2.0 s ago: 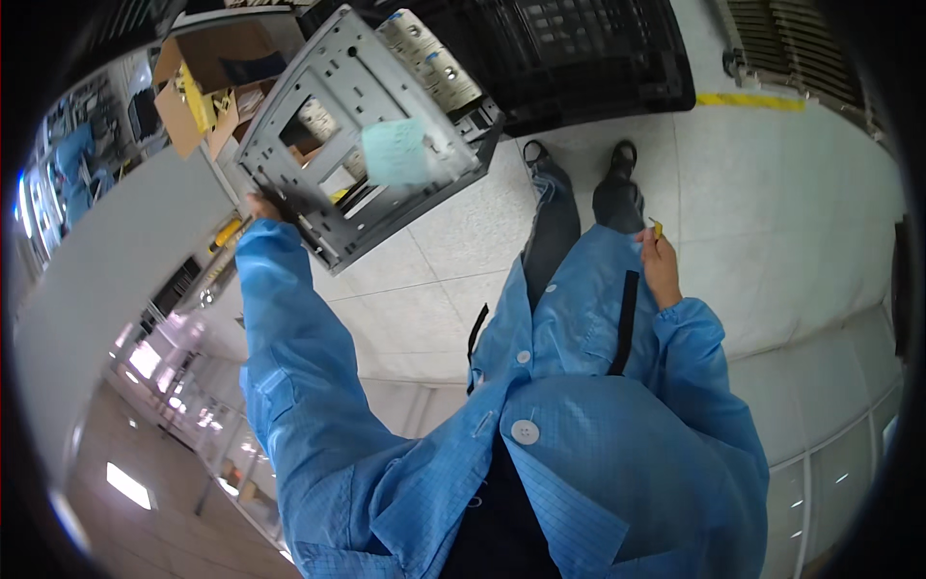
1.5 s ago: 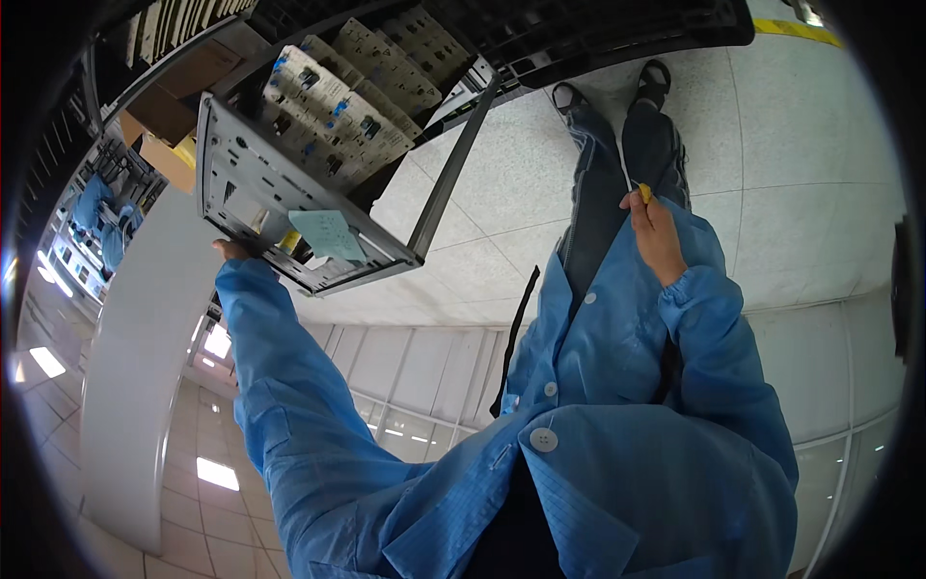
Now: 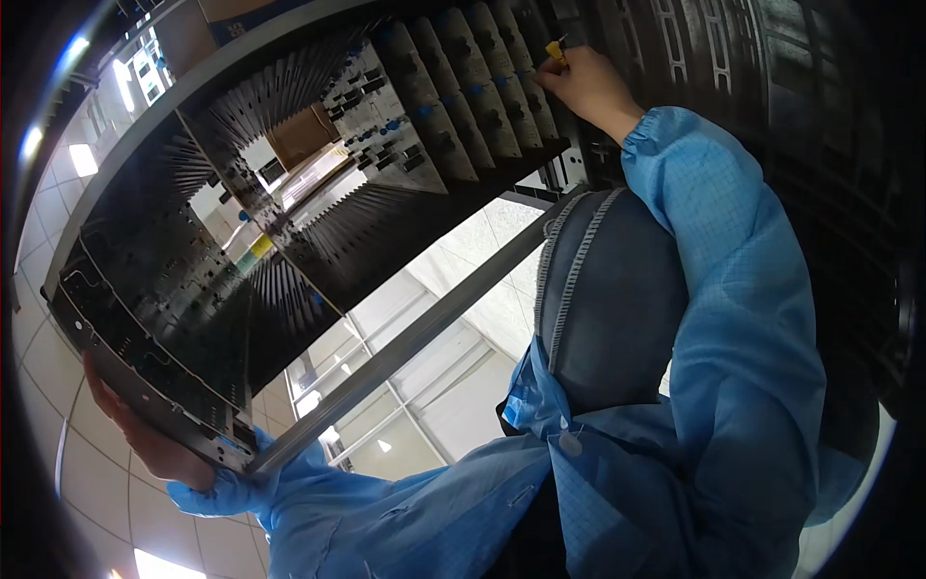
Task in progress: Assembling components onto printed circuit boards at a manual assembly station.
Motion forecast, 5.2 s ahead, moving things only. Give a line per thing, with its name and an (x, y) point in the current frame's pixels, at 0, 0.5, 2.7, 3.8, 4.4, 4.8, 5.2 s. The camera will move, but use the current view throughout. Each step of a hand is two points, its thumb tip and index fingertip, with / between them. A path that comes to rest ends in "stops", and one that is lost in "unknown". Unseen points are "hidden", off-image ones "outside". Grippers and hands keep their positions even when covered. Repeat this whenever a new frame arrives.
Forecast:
metal PCB magazine rack with green note, partly filled: (304, 217) (313, 239) (299, 302) (201, 358) (183, 322) (165, 317) (165, 317)
yellow-handled screwdriver: (556, 51) (565, 53) hidden (198, 272) hidden hidden hidden
left hand: (105, 406)/(91, 355) (109, 411)/(91, 350) (131, 423)/(101, 369) (92, 445)/(81, 366) (99, 373)/(95, 317) (136, 324)/(121, 286) unknown
right hand: (535, 77)/(545, 76) (536, 67)/(551, 68) (425, 122)/(493, 24) (188, 325)/(178, 190) (144, 307)/(160, 152) unknown

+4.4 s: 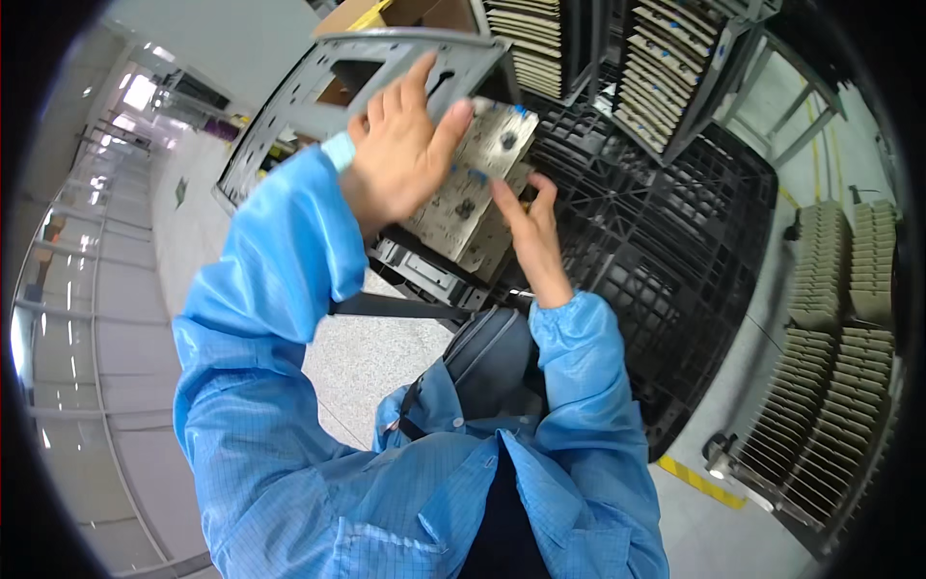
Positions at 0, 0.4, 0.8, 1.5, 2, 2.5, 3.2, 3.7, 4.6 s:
metal PCB magazine rack with green note, partly filled: (398, 166) (346, 123) stops
empty metal PCB magazine rack with yellow note: hidden hidden hidden hidden hidden hidden (788, 13) (713, 141) (678, 195)
left hand: (458, 113)/(416, 64) (464, 157)/(436, 110) (645, 194)/(597, 152) unknown
right hand: (499, 184)/(526, 176) (686, 402)/(689, 401) (767, 544)/(764, 541) unknown

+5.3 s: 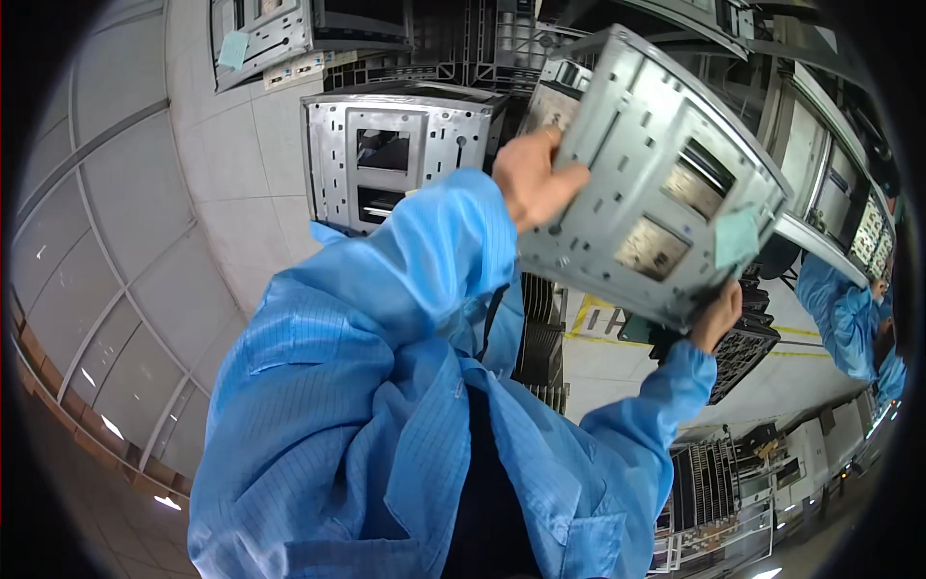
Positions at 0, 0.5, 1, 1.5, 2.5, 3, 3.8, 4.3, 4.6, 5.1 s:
metal PCB magazine rack with green note, full of beige boards: (651, 181) (587, 160) (561, 175) (431, 157) (518, 244) (448, 197) (389, 124) (360, 164) (352, 155) (451, 164)
left hand: (579, 173)/(566, 152) (515, 216)/(513, 193) (433, 242)/(464, 193) (238, 299)/(255, 245) (206, 252)/(219, 228) (130, 272)/(155, 267) (109, 253)/(111, 212) (89, 271)/(104, 238) (101, 267)/(112, 231) (139, 384)/(143, 311)
right hand: (733, 277)/(721, 274) (776, 313)/(772, 308) (777, 373)/(775, 361) (791, 328)/(779, 316) (664, 293)/(665, 284) (551, 268)/(552, 254) (582, 182)/(572, 183) (538, 143)/(538, 151) (525, 129)/(531, 138) (596, 119)/(602, 127)

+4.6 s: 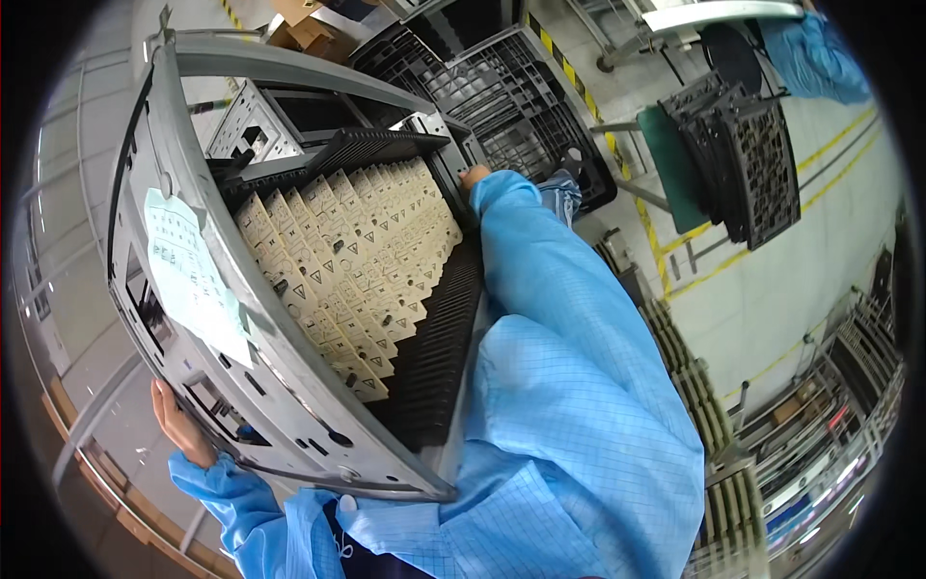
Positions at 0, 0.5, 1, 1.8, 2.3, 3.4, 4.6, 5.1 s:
metal PCB magazine rack with green note, full of beige boards: (311, 275) (349, 250) (395, 201) (587, 38) (339, 123) stops
left hand: (159, 381)/(164, 365) (156, 395)/(168, 379) (74, 263)/(116, 263) unknown
right hand: (456, 173)/(469, 176) (493, 121)/(507, 123) (543, 75)/(554, 79) (723, 139)/(721, 131) unknown

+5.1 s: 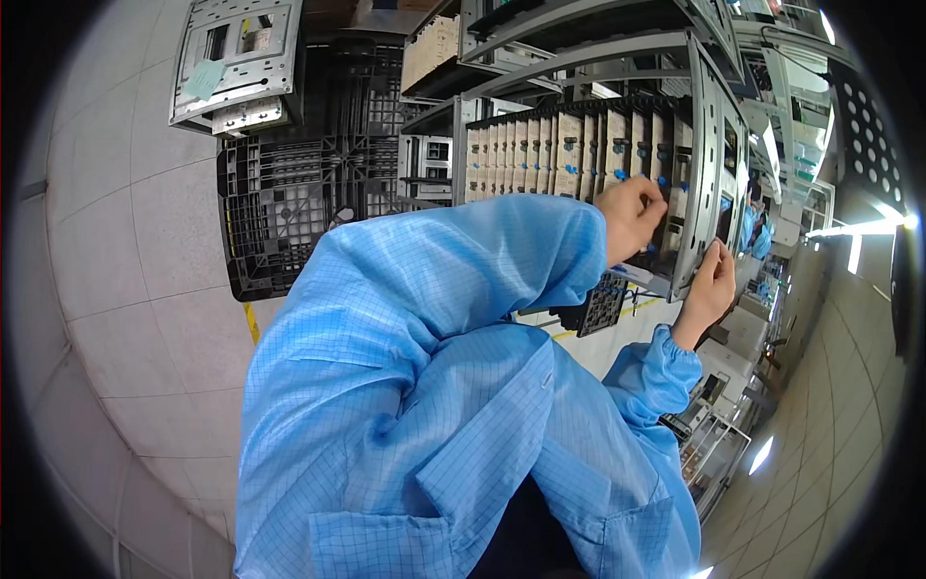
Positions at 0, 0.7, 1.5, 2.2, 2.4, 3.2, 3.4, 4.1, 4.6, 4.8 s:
left hand: (661, 212)/(655, 208) (617, 175)/(611, 169) (369, 177)/(362, 167) (287, 227)/(278, 216) (287, 226)/(284, 214) (271, 190)/(272, 180) stops

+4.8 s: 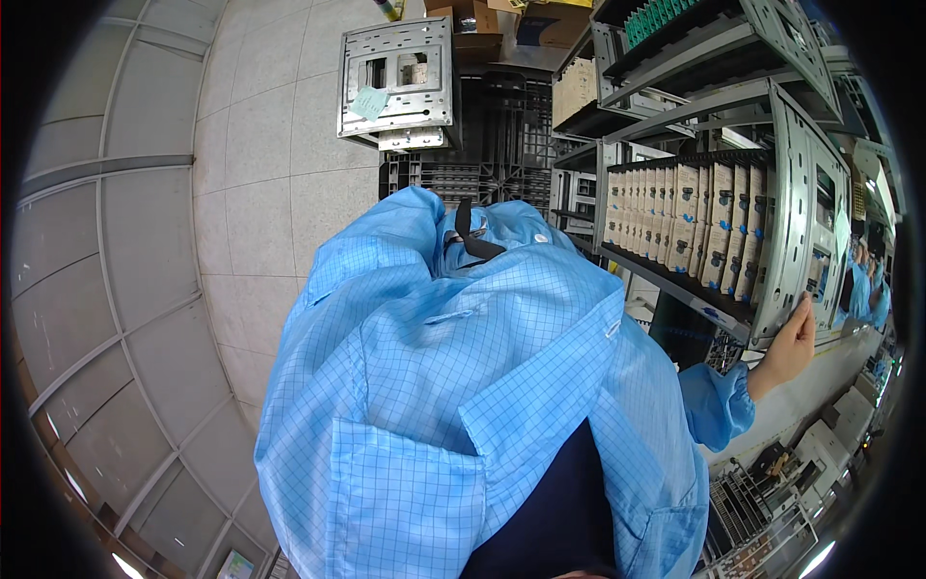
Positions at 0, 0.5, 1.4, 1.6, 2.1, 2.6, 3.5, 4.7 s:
left hand: (434, 202)/(434, 194) (436, 196)/(436, 188) (535, 147)/(543, 150) (679, 187)/(684, 195) (619, 212)/(630, 214) (505, 314)/(521, 333) (304, 344)/(298, 340) (249, 430)/(245, 423)
right hand: (807, 302)/(807, 295) (812, 362)/(812, 349) (530, 382)/(524, 380) (516, 377)/(511, 374) (512, 367)/(510, 360) (433, 371)/(431, 364) (354, 357)/(356, 351) (276, 439)/(278, 436)

